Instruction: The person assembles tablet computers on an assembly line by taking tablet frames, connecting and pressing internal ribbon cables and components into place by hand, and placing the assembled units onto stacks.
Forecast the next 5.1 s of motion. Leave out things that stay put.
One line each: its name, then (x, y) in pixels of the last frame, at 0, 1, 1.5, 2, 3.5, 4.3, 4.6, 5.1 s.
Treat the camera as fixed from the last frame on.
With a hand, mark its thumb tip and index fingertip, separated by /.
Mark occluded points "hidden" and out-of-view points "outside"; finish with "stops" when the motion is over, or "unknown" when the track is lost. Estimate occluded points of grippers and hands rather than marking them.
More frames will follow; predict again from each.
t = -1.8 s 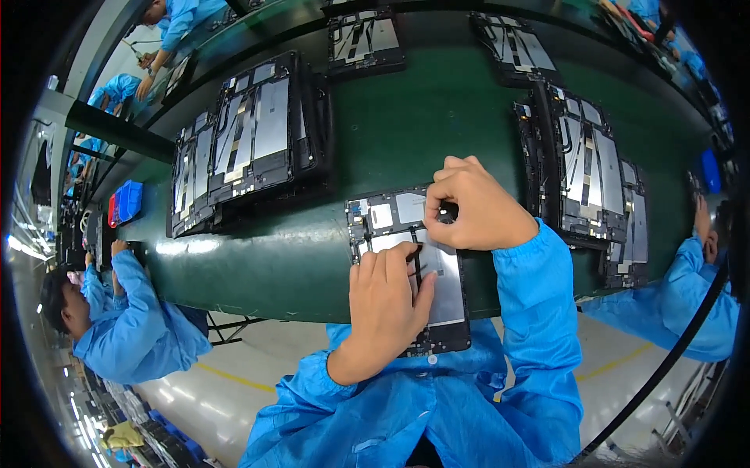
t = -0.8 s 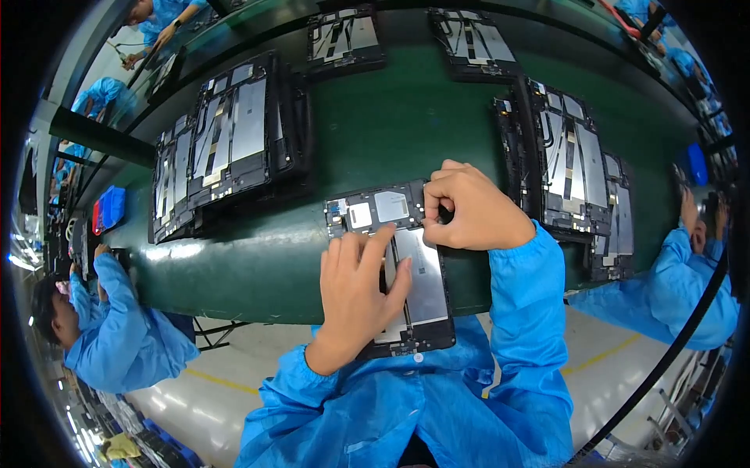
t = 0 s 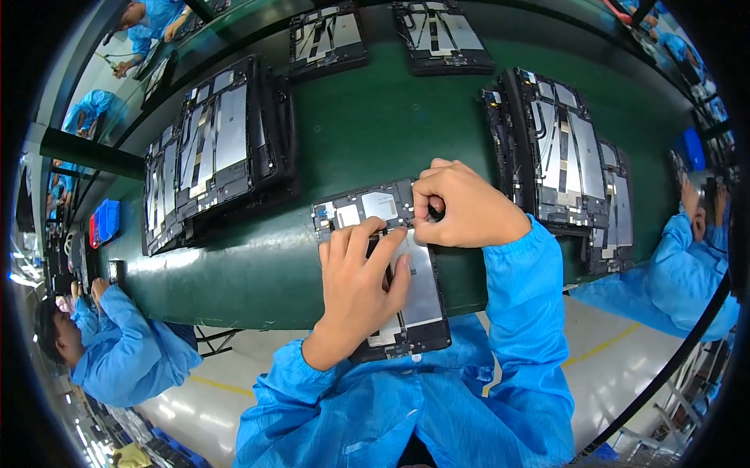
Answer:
left hand: (400, 259)/(401, 231) (394, 258)/(402, 231) (397, 249)/(400, 229) (396, 249)/(403, 229) (388, 244)/(397, 233) (391, 247)/(399, 229) (394, 247)/(402, 231) (399, 240)/(401, 230)
right hand: (423, 228)/(433, 218) (394, 212)/(400, 205) (386, 208)/(392, 204) (384, 209)/(390, 203) (383, 209)/(385, 203) (383, 209)/(386, 198) (385, 208)/(388, 199) (389, 186)/(388, 170)

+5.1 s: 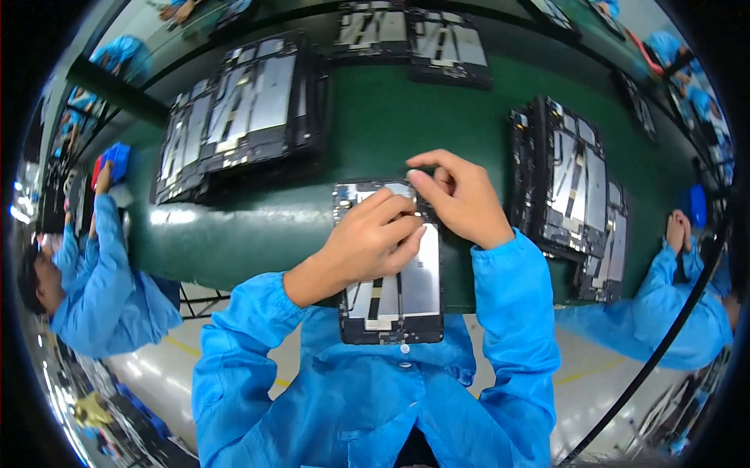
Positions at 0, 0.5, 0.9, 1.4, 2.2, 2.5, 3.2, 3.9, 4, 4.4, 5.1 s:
left hand: (411, 233)/(415, 224) (330, 254)/(316, 234) (342, 234)/(326, 203) (332, 244)/(318, 220) (323, 273)/(321, 257) (329, 304)/(341, 290) (330, 314)/(347, 297) (331, 285)/(338, 277) stops
right hand: (411, 182)/(411, 167) (363, 222)/(346, 220) (368, 195)/(352, 189) (362, 245)/(348, 237) (372, 261)/(356, 264) (367, 266)/(356, 264) (366, 268)/(361, 266) (355, 261)/(342, 254) (356, 261)/(344, 253) (355, 261)/(348, 254) (358, 258)/(339, 249)

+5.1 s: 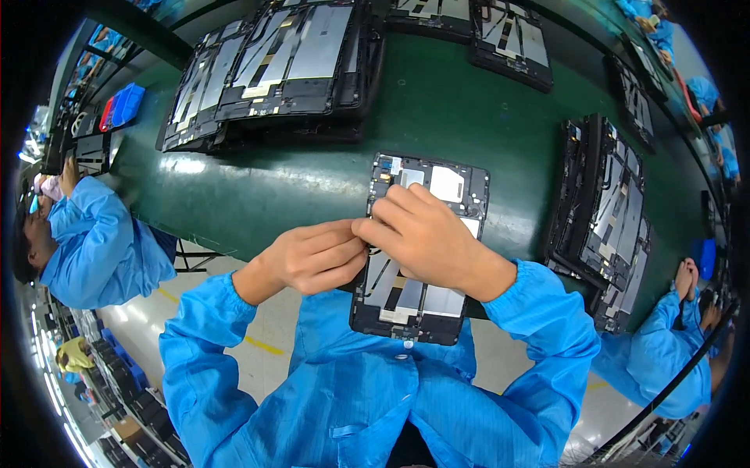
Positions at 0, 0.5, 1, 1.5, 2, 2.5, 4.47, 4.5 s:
open black tablet frame with silver plate: (421, 246) (422, 248) (421, 248) (423, 250) (426, 248) (425, 247) (307, 56) (305, 37)
left hand: (350, 259)/(356, 251) (354, 253)/(363, 248) (357, 251)/(366, 246) (354, 235)/(368, 225) (362, 225)/(375, 212) (358, 223)/(376, 202) (244, 59)/(257, 47) (245, 29)/(261, 25)
right hand: (384, 241)/(367, 228) (393, 229)/(368, 212) (381, 214)/(380, 196) (387, 201)/(390, 174) (388, 193)/(395, 168) (388, 187)/(394, 177) (419, 27)/(412, 33) (419, 24)/(412, 31)

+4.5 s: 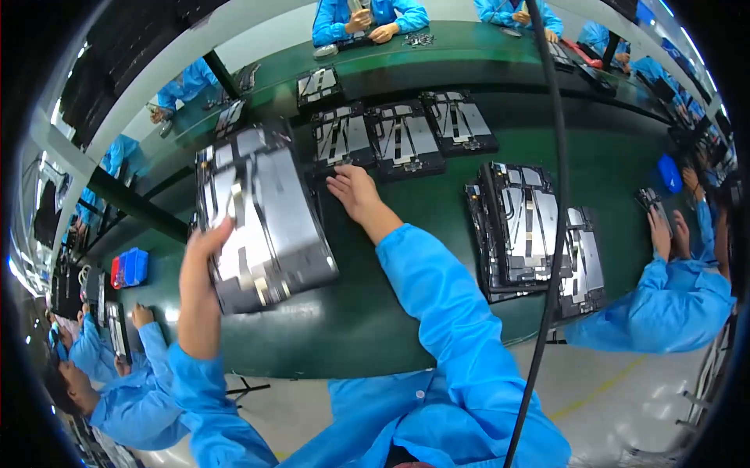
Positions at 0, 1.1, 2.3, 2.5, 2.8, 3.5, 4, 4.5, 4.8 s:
open black tablet frame with silver plate: (261, 215) (255, 159) (201, 205) stops
open black tablet frame with silver plate: (342, 138) (333, 140) (412, 290) (410, 291) (406, 298) stops
left hand: (225, 227)/(231, 216) (246, 172)/(236, 177) (357, 256)/(347, 232) (356, 259)/(352, 236) (352, 275)/(358, 266) (344, 282)/(355, 278) (350, 288)/(361, 280) stops
right hand: (333, 166)/(332, 169) (328, 159)/(347, 164) (440, 357)/(437, 347) (431, 370)/(433, 368) (382, 270)/(378, 259) (377, 270)/(373, 266) (378, 269)/(372, 266) (380, 262)/(367, 257) (408, 247)/(393, 243)

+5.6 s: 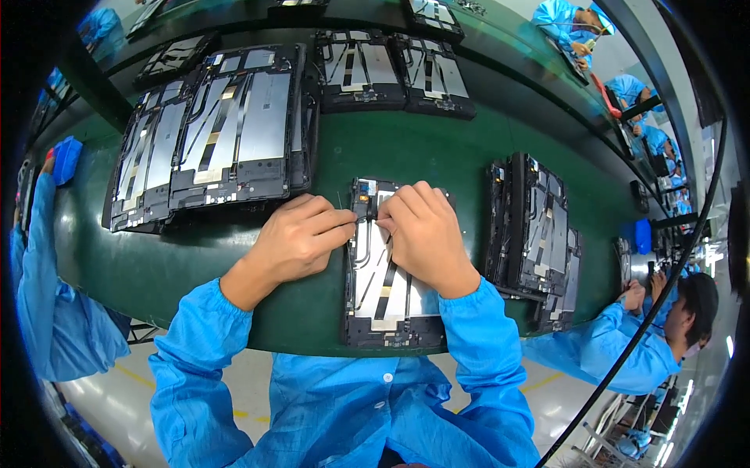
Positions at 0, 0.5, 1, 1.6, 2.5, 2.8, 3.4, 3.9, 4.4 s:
left hand: (327, 237)/(347, 227) (330, 231)/(347, 223) (328, 232)/(350, 224) (332, 233)/(346, 225) (349, 245)/(351, 225) (347, 245)/(352, 225) (340, 240)/(350, 223) (329, 235)/(339, 217) (334, 236)/(347, 224)
right hand: (387, 220)/(389, 218) (382, 221)/(388, 218) (391, 227)/(395, 219) (436, 242)/(443, 224) (437, 237)/(443, 230) (434, 238)/(442, 231) (434, 236)/(443, 233) (437, 227)/(446, 221) (441, 237)/(451, 224)

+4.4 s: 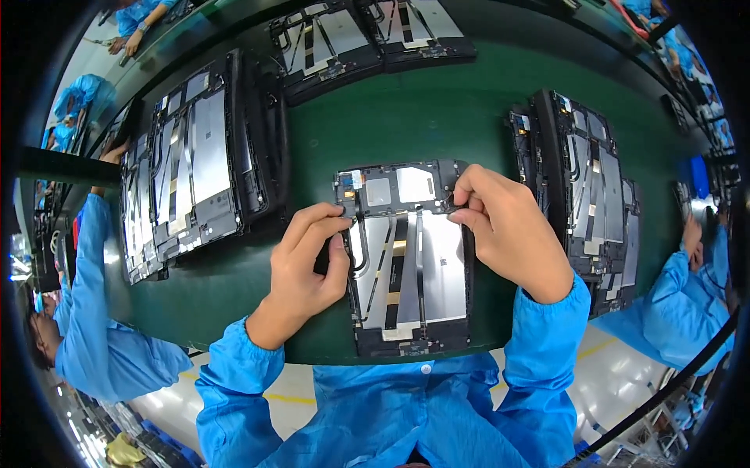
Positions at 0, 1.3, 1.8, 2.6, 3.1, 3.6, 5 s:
left hand: (333, 238)/(343, 223) (339, 243)/(344, 228) (338, 235)/(342, 221) (345, 224)/(349, 217) (410, 227)/(426, 209) (416, 229)/(429, 211) (417, 230)/(431, 211)
right hand: (460, 217)/(468, 201) (462, 220)/(472, 206) (456, 214)/(466, 197) (450, 200)/(464, 183) (448, 201)/(463, 183) (446, 199)/(462, 183) (417, 179)/(434, 167)

